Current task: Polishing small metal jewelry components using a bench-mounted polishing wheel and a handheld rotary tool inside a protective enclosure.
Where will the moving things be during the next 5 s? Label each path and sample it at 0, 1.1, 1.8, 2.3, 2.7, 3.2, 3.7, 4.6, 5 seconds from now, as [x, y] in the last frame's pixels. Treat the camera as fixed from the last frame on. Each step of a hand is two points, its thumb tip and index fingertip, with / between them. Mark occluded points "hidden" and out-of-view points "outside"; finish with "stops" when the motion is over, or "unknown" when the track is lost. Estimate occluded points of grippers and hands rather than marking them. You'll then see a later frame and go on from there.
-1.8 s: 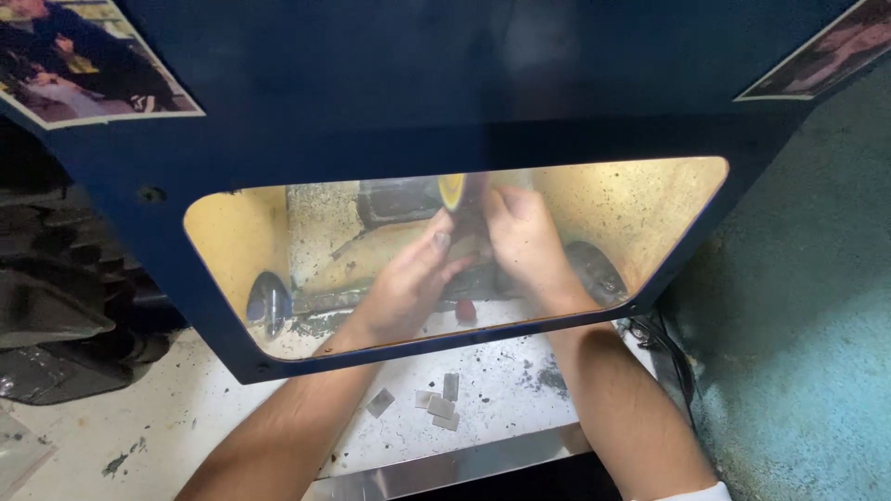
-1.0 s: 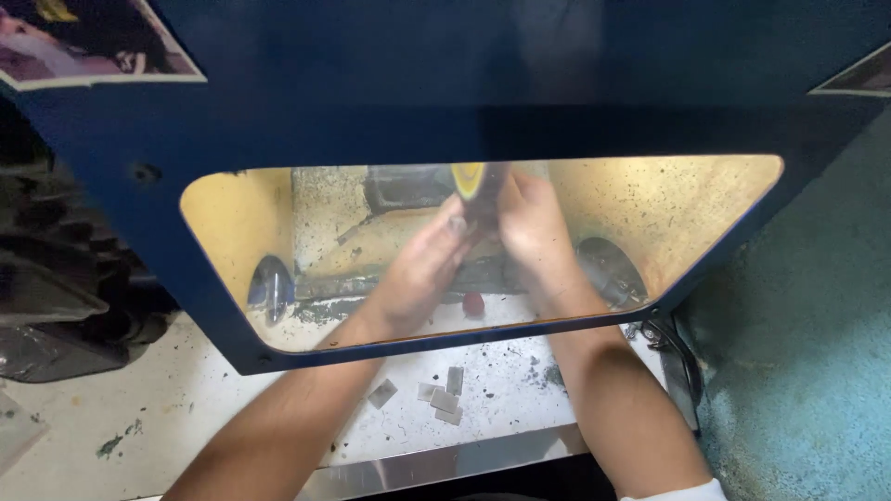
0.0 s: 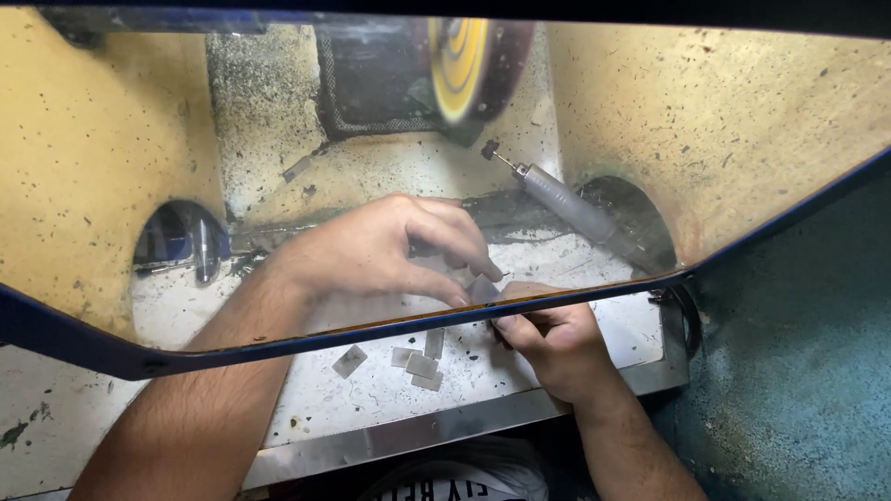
small rectangular metal plate: [483, 291] [445, 137] [446, 139] [459, 254] [454, 267] [463, 252] [463, 147] [451, 143] [448, 138]
left hand: [475, 308]/[494, 276] [439, 143]/[446, 117] [435, 159]/[445, 132] [451, 282]/[455, 243] [453, 298]/[463, 257] [459, 283]/[467, 246] [461, 184]/[457, 160] [437, 120]/[467, 160] [431, 116]/[456, 151]
right hand: [500, 307]/[498, 330] [470, 118]/[455, 134] [459, 122]/[440, 145] [473, 263]/[462, 271] [480, 294]/[470, 274] [470, 253]/[461, 246] [469, 164]/[461, 170] [486, 119]/[471, 118] [476, 101]/[453, 111]

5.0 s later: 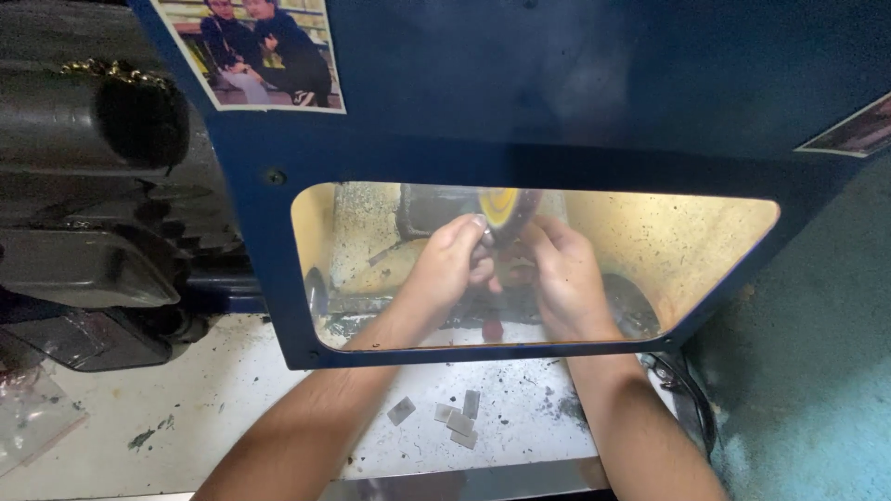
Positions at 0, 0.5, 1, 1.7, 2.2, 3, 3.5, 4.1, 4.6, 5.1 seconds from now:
small rectangular metal plate: [491, 237] [498, 239] [496, 237] [501, 307] [510, 341] [493, 228] [476, 249] [487, 263] [503, 246] [510, 278]
left hand: [480, 222]/[496, 246] [491, 228]/[502, 244] [484, 224]/[498, 246] [480, 307]/[502, 327] [495, 334]/[480, 361] [480, 212]/[486, 236] [453, 238]/[467, 264] [469, 257]/[478, 277] [475, 247]/[486, 265] [512, 275]/[507, 225]
right hand: [512, 214]/[496, 219] [522, 214]/[516, 217] [509, 210]/[502, 221] [510, 279]/[502, 276] [526, 348]/[510, 349] [500, 223]/[492, 223] [477, 293]/[467, 275] [490, 282]/[481, 272] [521, 241]/[506, 248] [527, 212]/[498, 222]

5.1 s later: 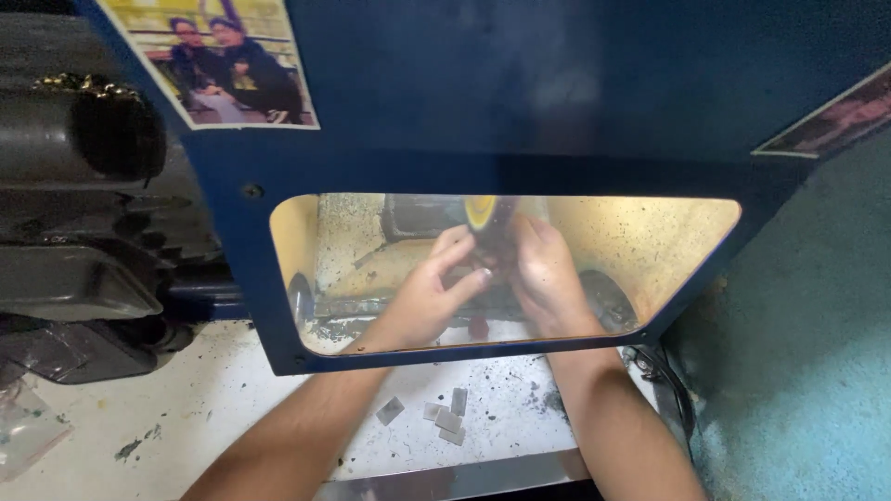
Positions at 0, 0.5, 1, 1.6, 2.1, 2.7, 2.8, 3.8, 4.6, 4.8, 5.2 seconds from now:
small rectangular metal plate: [493, 279] [501, 312] [509, 346] [502, 350] [498, 349] [497, 350] [496, 350] hidden [497, 238] [498, 236] [523, 358]
left hand: [493, 277]/[488, 228] [492, 276]/[490, 227] [497, 351]/[514, 322] [496, 352]/[513, 333] [496, 352]/[510, 336] [495, 354]/[510, 340] [494, 353]/[511, 341] [482, 244]/[483, 230] [486, 252]/[491, 240] [493, 254]/[498, 240] [516, 365]/[522, 352]
right hand: [507, 214]/[479, 225] [501, 217]/[484, 226] [520, 355]/[511, 370] [515, 366]/[504, 381] [513, 369]/[500, 383] [511, 373]/[497, 383] [511, 372]/[497, 381] [499, 224]/[486, 238] [507, 229]/[498, 248] [514, 234]/[505, 250] [532, 369]/[522, 392]

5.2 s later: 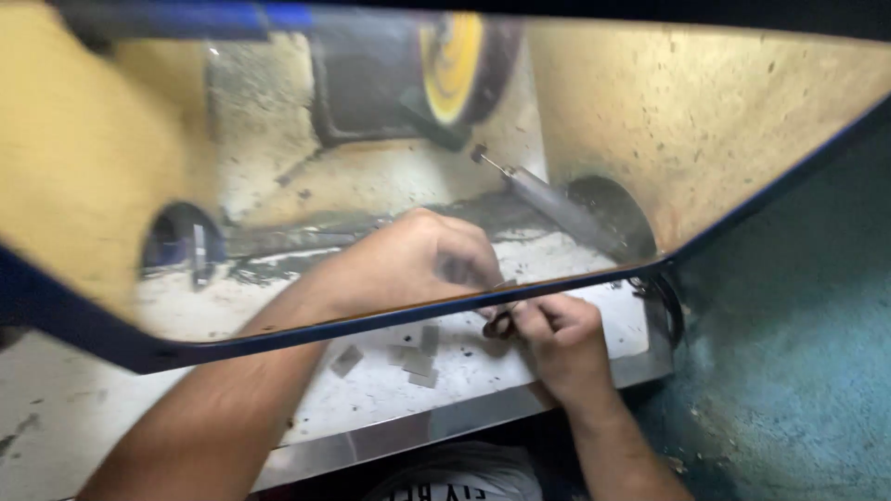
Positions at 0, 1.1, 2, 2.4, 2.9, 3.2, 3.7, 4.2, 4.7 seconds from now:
small rectangular metal plate: [505, 292] [493, 306] [460, 193] [466, 206] [467, 211] [464, 211] [458, 191] [468, 203] [475, 198]
left hand: [499, 307]/[506, 289] [500, 325]/[494, 310] [449, 209]/[454, 189] [453, 214]/[461, 208] [469, 222]/[453, 218] [463, 224]/[448, 225] [451, 204]/[454, 196] [448, 222]/[450, 190] [455, 204]/[462, 196]
right hand: [514, 302]/[503, 327] [494, 310]/[483, 328] [472, 189]/[468, 178] [472, 214]/[476, 204] [470, 225]/[470, 209] [470, 214]/[472, 202] [473, 204]/[475, 165] [476, 197]/[478, 188] [481, 193]/[482, 192]

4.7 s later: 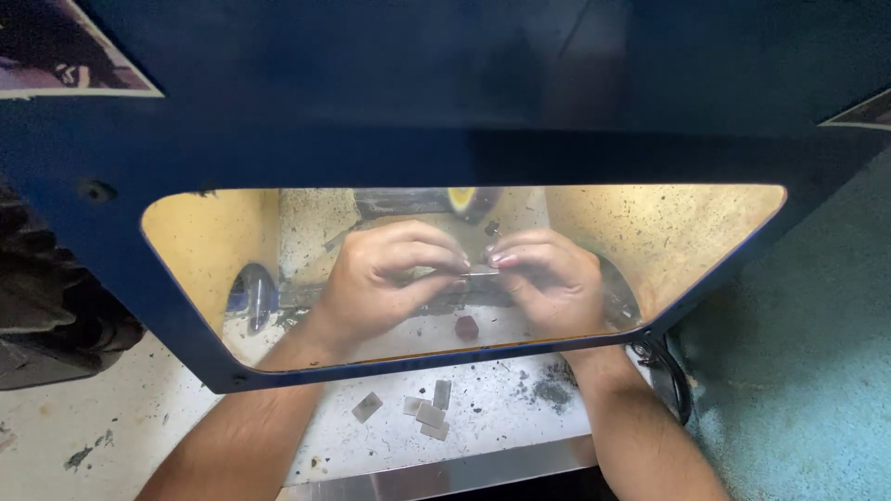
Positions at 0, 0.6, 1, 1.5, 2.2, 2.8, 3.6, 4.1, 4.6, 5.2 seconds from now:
small rectangular metal plate: [482, 270] [471, 232] [464, 217] [446, 235] [450, 223] [454, 220] [459, 216] [456, 220] [454, 239] [458, 226]
left hand: [465, 274]/[470, 268] [460, 238]/[466, 232] [452, 215]/[456, 215] [436, 246]/[439, 234] [449, 246]/[446, 237] [459, 247]/[458, 236] [452, 214]/[462, 211] [451, 225]/[448, 215] [441, 237]/[444, 222] [457, 221]/[458, 204]
right hand: [488, 265]/[489, 265] [475, 235]/[472, 226] [470, 208]/[463, 206] [453, 237]/[455, 224] [449, 220]/[442, 213] [479, 219]/[474, 208] [449, 230]/[467, 222] [461, 210]/[455, 209] [457, 243]/[464, 236] [444, 221]/[457, 217]

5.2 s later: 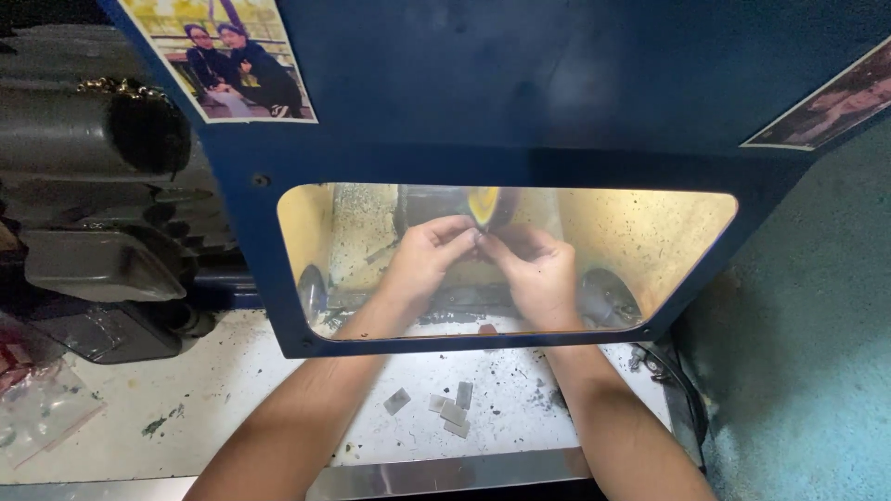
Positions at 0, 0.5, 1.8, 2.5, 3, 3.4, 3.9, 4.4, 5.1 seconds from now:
small rectangular metal plate: [482, 237] [481, 247] [472, 238] hidden hidden [537, 315] [522, 373] [519, 358] [513, 348]
left hand: [481, 233]/[482, 219] [479, 239]/[484, 233] [464, 240]/[465, 235] [497, 260]/[495, 218] [504, 262]/[501, 217] [477, 300]/[492, 262] [506, 395]/[530, 355] [513, 384]/[531, 334] [511, 359]/[524, 302]
right hand: [470, 229]/[480, 228] [466, 269]/[482, 244] [476, 240]/[480, 240] [511, 208]/[486, 231] [516, 200]/[489, 227] [540, 304]/[544, 333] [536, 364]/[536, 395] [534, 366]/[519, 366] [530, 353]/[522, 351]

